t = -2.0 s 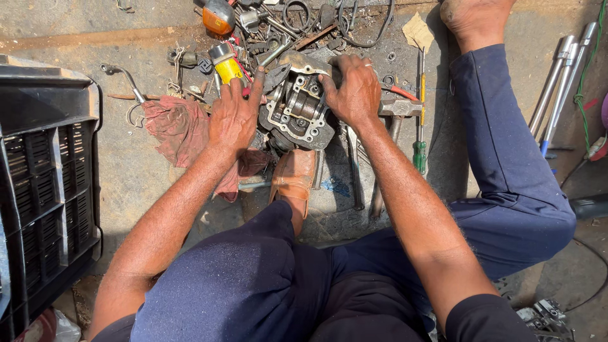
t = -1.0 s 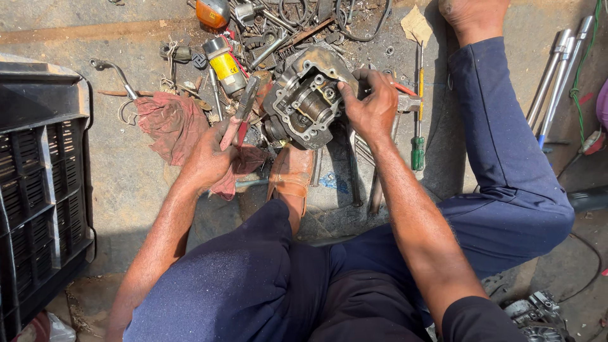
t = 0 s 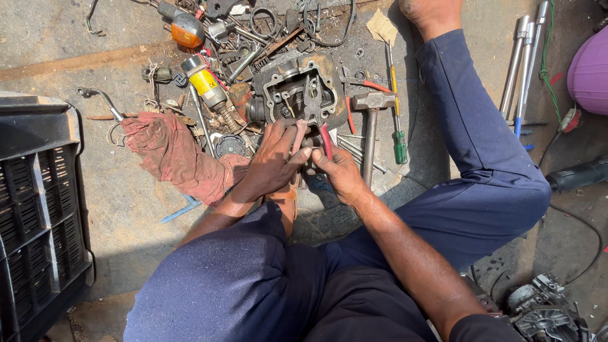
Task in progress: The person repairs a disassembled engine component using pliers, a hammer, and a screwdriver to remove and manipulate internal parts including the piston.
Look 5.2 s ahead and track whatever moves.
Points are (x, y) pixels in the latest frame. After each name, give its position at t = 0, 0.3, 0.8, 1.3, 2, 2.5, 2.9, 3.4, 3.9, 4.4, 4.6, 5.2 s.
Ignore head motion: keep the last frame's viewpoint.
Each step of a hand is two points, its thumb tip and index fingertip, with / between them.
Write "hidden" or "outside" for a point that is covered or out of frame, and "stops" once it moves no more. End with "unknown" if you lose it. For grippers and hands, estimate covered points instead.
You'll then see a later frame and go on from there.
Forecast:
metal engine cylinder head: (298, 93) (297, 96) (296, 96) (284, 90) (279, 78) (278, 77) (277, 76) (279, 83) (281, 87) (285, 89) (284, 88) (277, 73)
pliers with pink and red handles: (313, 125) (331, 129) (353, 144) (343, 146) (319, 113) (312, 112) stops
left hand: (308, 149)/(301, 126) (298, 124)/(250, 91) (271, 112)/(249, 72) (253, 83)/(262, 33) (250, 57)/(278, 14) (250, 56)/(277, 10) (258, 53)/(279, 4) (315, 71)/(275, 8) (316, 72)/(279, 11) (317, 73)/(278, 15) (318, 73)/(275, 14) (297, 56)/(265, 36)
right hand: (317, 151)/(306, 151) (344, 149)/(331, 148) (361, 171)/(361, 180) (353, 176)/(351, 183) (340, 127)/(332, 140) (329, 132)/(318, 145) (325, 131)/(315, 142) (316, 131)/(298, 133) (308, 125)/(288, 130) (307, 125)/(290, 130) (308, 125)/(289, 129) (305, 119)/(293, 134)

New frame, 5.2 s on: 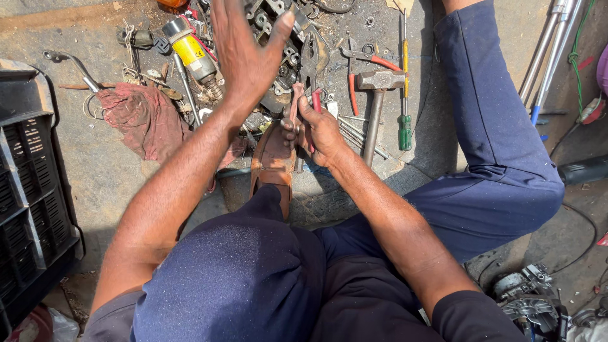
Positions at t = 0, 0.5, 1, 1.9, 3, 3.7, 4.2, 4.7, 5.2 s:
pliers with pink and red handles: (308, 90) (303, 90) (296, 86) (285, 80) (280, 70) (285, 67) (291, 76) (299, 97) (303, 101)
steel sledge hammer: (378, 100) (378, 100) (378, 100) (378, 100) (374, 90) (373, 108) (408, 99) (404, 130) (377, 114)
left hand: (297, 24)/outside (295, 153)/(269, 114) (291, 150)/(264, 102) (289, 121)/(263, 92) (273, 89)/(252, 86) (258, 90)/(252, 75) (268, 109)/(256, 84) (269, 112)/(265, 101) (274, 110)/(270, 105)
right hand: (304, 97)/(290, 113) (297, 99)/(282, 112) (299, 89)/(274, 102) (296, 82)/(258, 97) (366, 97)/(384, 96) (359, 130)/(367, 129) (396, 127)/(395, 129) (404, 146)/(401, 125) (388, 129)/(393, 120)

